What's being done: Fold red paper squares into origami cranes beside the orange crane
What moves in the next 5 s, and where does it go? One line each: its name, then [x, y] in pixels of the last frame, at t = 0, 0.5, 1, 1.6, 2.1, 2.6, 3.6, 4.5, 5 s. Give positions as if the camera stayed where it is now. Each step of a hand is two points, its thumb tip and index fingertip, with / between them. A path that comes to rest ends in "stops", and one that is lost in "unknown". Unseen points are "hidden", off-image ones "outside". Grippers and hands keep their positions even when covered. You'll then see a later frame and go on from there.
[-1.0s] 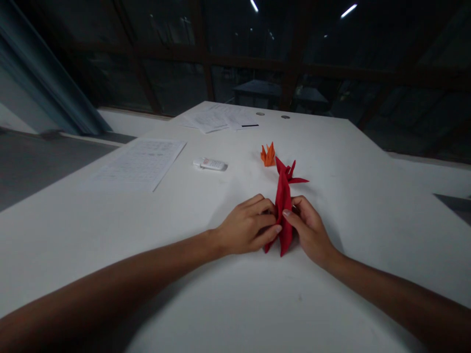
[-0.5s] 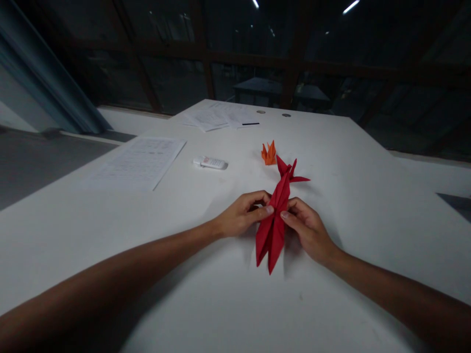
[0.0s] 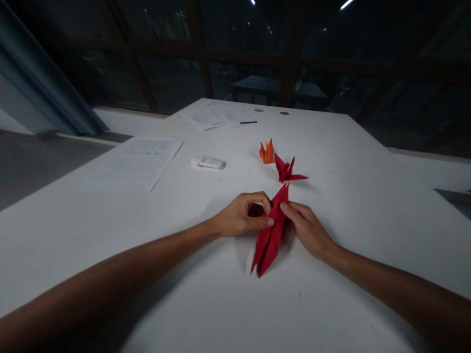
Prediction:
red origami paper sheet: [270, 231] [270, 218] [265, 226] [272, 222] [271, 218] [270, 219] [267, 214] [275, 217] [274, 212]
left hand: [277, 225]/[267, 216] [272, 210]/[278, 187] [276, 209]/[272, 200] [266, 216]/[272, 191] [265, 214]/[272, 193] [269, 210]/[264, 202] [267, 202]/[261, 197] [272, 206]/[274, 198] [265, 196]/[264, 189]
right hand: [280, 205]/[280, 220] [276, 219]/[271, 208] [269, 225]/[267, 215] [276, 210]/[276, 214] [276, 213]/[276, 193] [278, 219]/[276, 209] [276, 212]/[282, 213] [278, 209]/[284, 217] [289, 204]/[297, 216]

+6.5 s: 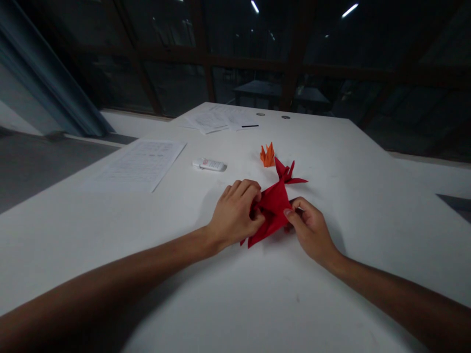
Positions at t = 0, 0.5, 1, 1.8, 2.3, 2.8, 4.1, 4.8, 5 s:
red origami paper sheet: [271, 212] [271, 211] [272, 206] [282, 204] [285, 197] [285, 193] [284, 192] [272, 203] [273, 199]
left hand: [256, 213]/[260, 204] [257, 204]/[255, 207] [250, 194]/[251, 196] [259, 181]/[256, 172] [269, 207]/[265, 193] [254, 183]/[254, 186] [246, 185]/[243, 194] [255, 194]/[249, 179] [250, 193]/[244, 177]
right hand: [285, 209]/[292, 218] [285, 208]/[291, 216] [285, 208]/[284, 202] [289, 205]/[287, 199] [288, 203]/[287, 192] [287, 212]/[288, 208] [296, 195]/[303, 184] [291, 197]/[294, 188] [295, 196]/[300, 186]

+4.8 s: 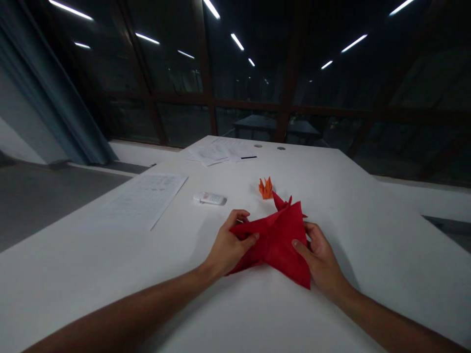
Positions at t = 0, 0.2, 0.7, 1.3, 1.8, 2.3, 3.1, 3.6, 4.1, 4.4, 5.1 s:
red origami paper sheet: [274, 242] [275, 237] [267, 230] [261, 232] [272, 222] [273, 224] [273, 219] [270, 218] [272, 218] [270, 228] [275, 245]
left hand: [257, 233]/[250, 217] [252, 231]/[246, 214] [242, 222]/[234, 203] [236, 217]/[239, 201] [243, 229]/[247, 199] [252, 230]/[253, 224] [251, 235]/[251, 223] [251, 226]/[250, 218] [249, 222]/[243, 205] [247, 214]/[242, 204] [270, 275]/[266, 254]
right hand: [293, 236]/[296, 225] [297, 234]/[301, 223] [297, 232]/[300, 216] [295, 245]/[288, 224] [305, 226]/[303, 224] [309, 224]/[308, 226] [306, 223]/[308, 227] [295, 234]/[298, 226] [295, 229]/[294, 234] [291, 239]/[292, 230] [293, 239]/[292, 218]

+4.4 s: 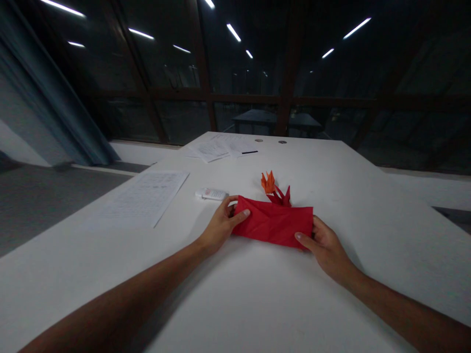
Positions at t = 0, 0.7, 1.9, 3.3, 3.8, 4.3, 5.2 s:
red origami paper sheet: [273, 223] [279, 239] [267, 245] hidden hidden [286, 237] [279, 240]
left hand: [249, 209]/[244, 200] [275, 269]/[270, 248] [249, 238]/[262, 236] unknown
right hand: [295, 233]/[295, 224] [297, 232]/[296, 212] [280, 280]/[265, 255] unknown

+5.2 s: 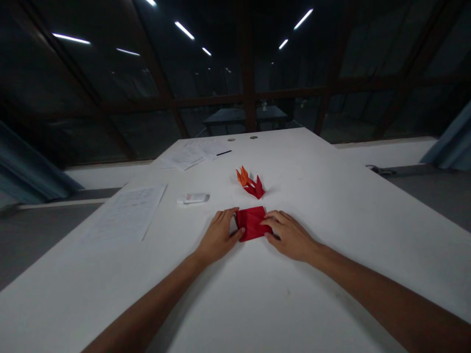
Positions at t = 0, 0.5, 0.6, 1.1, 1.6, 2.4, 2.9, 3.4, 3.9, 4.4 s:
red origami paper sheet: [252, 223] [250, 224] [249, 225] [249, 221] [257, 220] [252, 230] [254, 237] [255, 235] [254, 233] [248, 227]
left hand: [242, 229]/[240, 211] [236, 222]/[235, 209] [233, 219]/[233, 208] [228, 223]/[231, 211] [230, 227]/[235, 216] [236, 235]/[250, 230] [238, 234]/[241, 218] [238, 232]/[237, 218] [233, 230]/[237, 219] [225, 222]/[231, 223]
right hand: [268, 234]/[260, 226] [261, 239]/[256, 228] [260, 238]/[258, 235] [260, 237]/[260, 236] [263, 233]/[262, 237] [274, 214]/[278, 201] [271, 222]/[267, 212] [273, 221]/[269, 215] [275, 217]/[271, 206] [282, 228]/[265, 218]

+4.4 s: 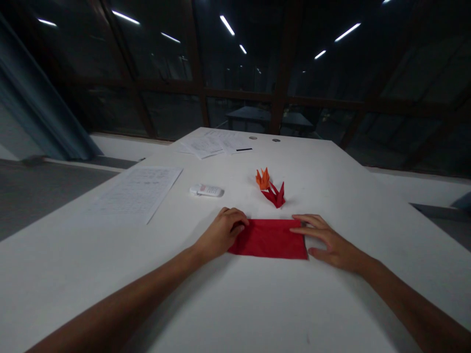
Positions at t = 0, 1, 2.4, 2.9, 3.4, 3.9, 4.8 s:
left hand: [243, 225]/[250, 228] [269, 263]/[268, 243] [264, 240]/[268, 225] [255, 245]/[264, 239] [257, 245]/[259, 240] [251, 241]/[257, 233] [247, 235]/[256, 239]
right hand: [309, 250]/[292, 232] [302, 244]/[295, 246] [289, 244]/[287, 225] [285, 256]/[278, 254] [292, 250]/[283, 242] [284, 260]/[283, 255] [285, 257]/[282, 252]

